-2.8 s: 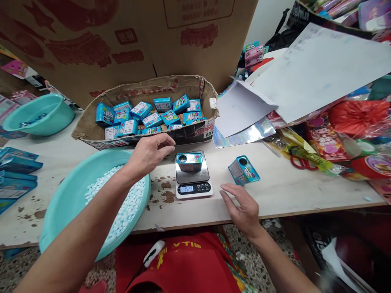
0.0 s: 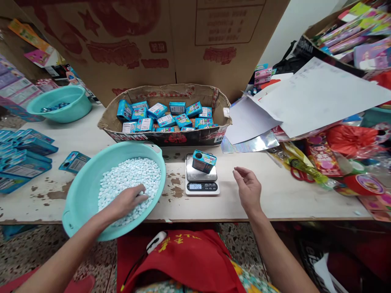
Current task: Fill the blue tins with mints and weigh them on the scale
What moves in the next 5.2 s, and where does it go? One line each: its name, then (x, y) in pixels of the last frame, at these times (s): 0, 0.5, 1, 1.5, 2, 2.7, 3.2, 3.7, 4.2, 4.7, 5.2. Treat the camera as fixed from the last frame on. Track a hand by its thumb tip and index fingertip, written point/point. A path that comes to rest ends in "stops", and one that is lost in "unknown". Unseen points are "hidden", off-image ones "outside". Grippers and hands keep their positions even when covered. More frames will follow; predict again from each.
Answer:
blue mint tin: (203, 161) (175, 162) (141, 169) (125, 161) (84, 159) (199, 159) stops
blue mint tin: (144, 125) (144, 125) (144, 125) (144, 125) (144, 125) (142, 128) (197, 55) (243, 177) (242, 174) (241, 174) (239, 175)
left hand: (147, 195)/(144, 196) (106, 151)/(110, 168) (82, 138)/(103, 158) (118, 169)/(117, 153) (81, 162)/(73, 152) (175, 155)/(179, 147) (160, 148)/(161, 144) (203, 173)/(209, 148) (156, 189)/(153, 191) (140, 153)/(140, 162) (196, 124)/(195, 138)
right hand: (234, 173)/(236, 168) (168, 169)/(174, 157) (136, 179)/(138, 167) (121, 160)/(125, 143) (135, 117)/(139, 108) (145, 131)/(148, 124) (217, 64)/(202, 70) (255, 179)/(251, 173) (251, 176)/(250, 173) (249, 175)/(249, 172) (248, 175)/(246, 172)

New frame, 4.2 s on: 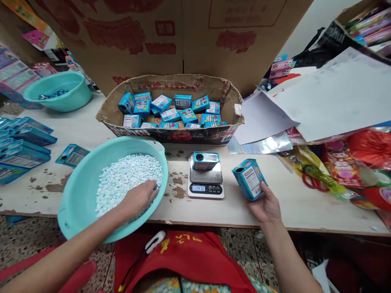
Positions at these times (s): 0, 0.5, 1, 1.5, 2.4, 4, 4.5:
blue mint tin: (205, 160) (205, 160) (205, 160) (205, 160) (205, 160) (48, 165) (39, 173)
blue mint tin: (250, 179) (249, 179) (247, 179) (247, 178) (255, 180) hidden (138, 166)
left hand: (157, 190)/(154, 192) (140, 152)/(141, 162) (205, 123)/(203, 139) (200, 119)/(197, 136) (195, 155)/(198, 154) (49, 167)/(36, 163) (141, 205)/(130, 191)

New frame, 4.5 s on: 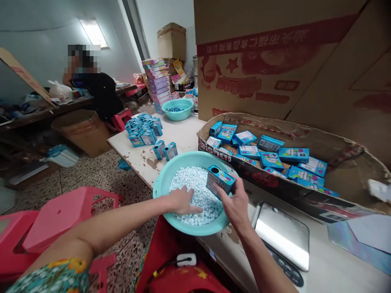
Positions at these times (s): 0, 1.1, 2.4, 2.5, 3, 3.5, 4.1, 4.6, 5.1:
blue mint tin: (221, 181) (199, 192) (217, 182) (213, 181) (208, 188) (201, 192) (205, 188) (203, 188) (214, 187)
left hand: (205, 214)/(195, 194) (191, 161)/(188, 168) (209, 209)/(208, 196) (211, 221)/(212, 207) (195, 187)/(194, 188) (191, 159)/(189, 167) (196, 158)/(195, 168) (197, 159)/(198, 171) (199, 182)/(195, 181)
right hand: (216, 184)/(224, 175) (194, 196)/(199, 187) (216, 188)/(222, 178) (212, 184)/(218, 176) (206, 191)/(210, 183) (196, 194)/(202, 185) (199, 192)/(205, 183) (199, 192)/(205, 183) (212, 193)/(219, 181)

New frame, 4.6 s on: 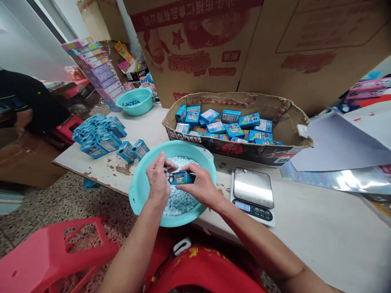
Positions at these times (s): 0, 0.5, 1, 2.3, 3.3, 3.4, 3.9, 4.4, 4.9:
blue mint tin: (180, 178) (188, 174) (189, 172) (257, 184) (263, 182) (263, 182) (261, 182) (261, 182) (189, 172)
left hand: (163, 153)/(168, 164) (174, 173)/(170, 174) (175, 175)/(173, 177) (196, 201)/(192, 191) (169, 170)/(170, 172) (170, 172)/(171, 173) (183, 174)/(178, 174) (169, 162)/(172, 168) (169, 137)/(171, 155)
right hand: (176, 184)/(180, 173) (188, 181)/(192, 166) (189, 179)/(192, 168) (269, 188)/(266, 176) (273, 169)/(269, 169) (267, 172)/(265, 171) (259, 176)/(257, 175) (259, 186)/(264, 176) (183, 178)/(189, 167)

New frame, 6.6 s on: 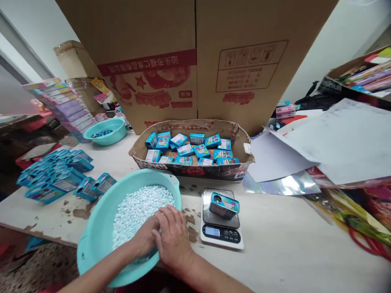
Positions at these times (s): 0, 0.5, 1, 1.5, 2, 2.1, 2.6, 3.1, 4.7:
blue mint tin: (228, 161) (223, 161) (209, 146) (168, 192) (149, 206) (148, 204) (144, 213) (138, 212) (151, 198)
left hand: (168, 225)/(168, 224) (151, 221)/(150, 222) (125, 204)/(126, 206) (125, 208)/(124, 210) unknown
right hand: (150, 236)/(146, 213) (218, 154)/(219, 150) (207, 155)/(207, 145) (161, 197)/(163, 187) (143, 238)/(141, 195) (145, 229)/(142, 200) (136, 224)/(140, 211) (127, 227)/(134, 206) (144, 205)/(156, 193)

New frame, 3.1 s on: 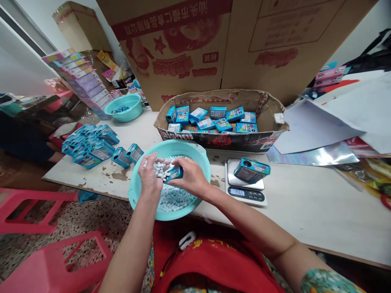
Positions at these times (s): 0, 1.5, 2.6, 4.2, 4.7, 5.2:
blue mint tin: (252, 171) (252, 171) (252, 171) (252, 171) (252, 171) (216, 152)
blue mint tin: (173, 173) (186, 161) (177, 167) (206, 172) (310, 207) (257, 161)
left hand: (158, 153)/(155, 156) (180, 186)/(172, 184) (158, 148)/(157, 155) unknown
right hand: (169, 181)/(173, 166) (180, 165)/(189, 156) (171, 176)/(176, 162) (195, 182)/(204, 167) (305, 213)/(321, 204) (256, 163)/(265, 157)

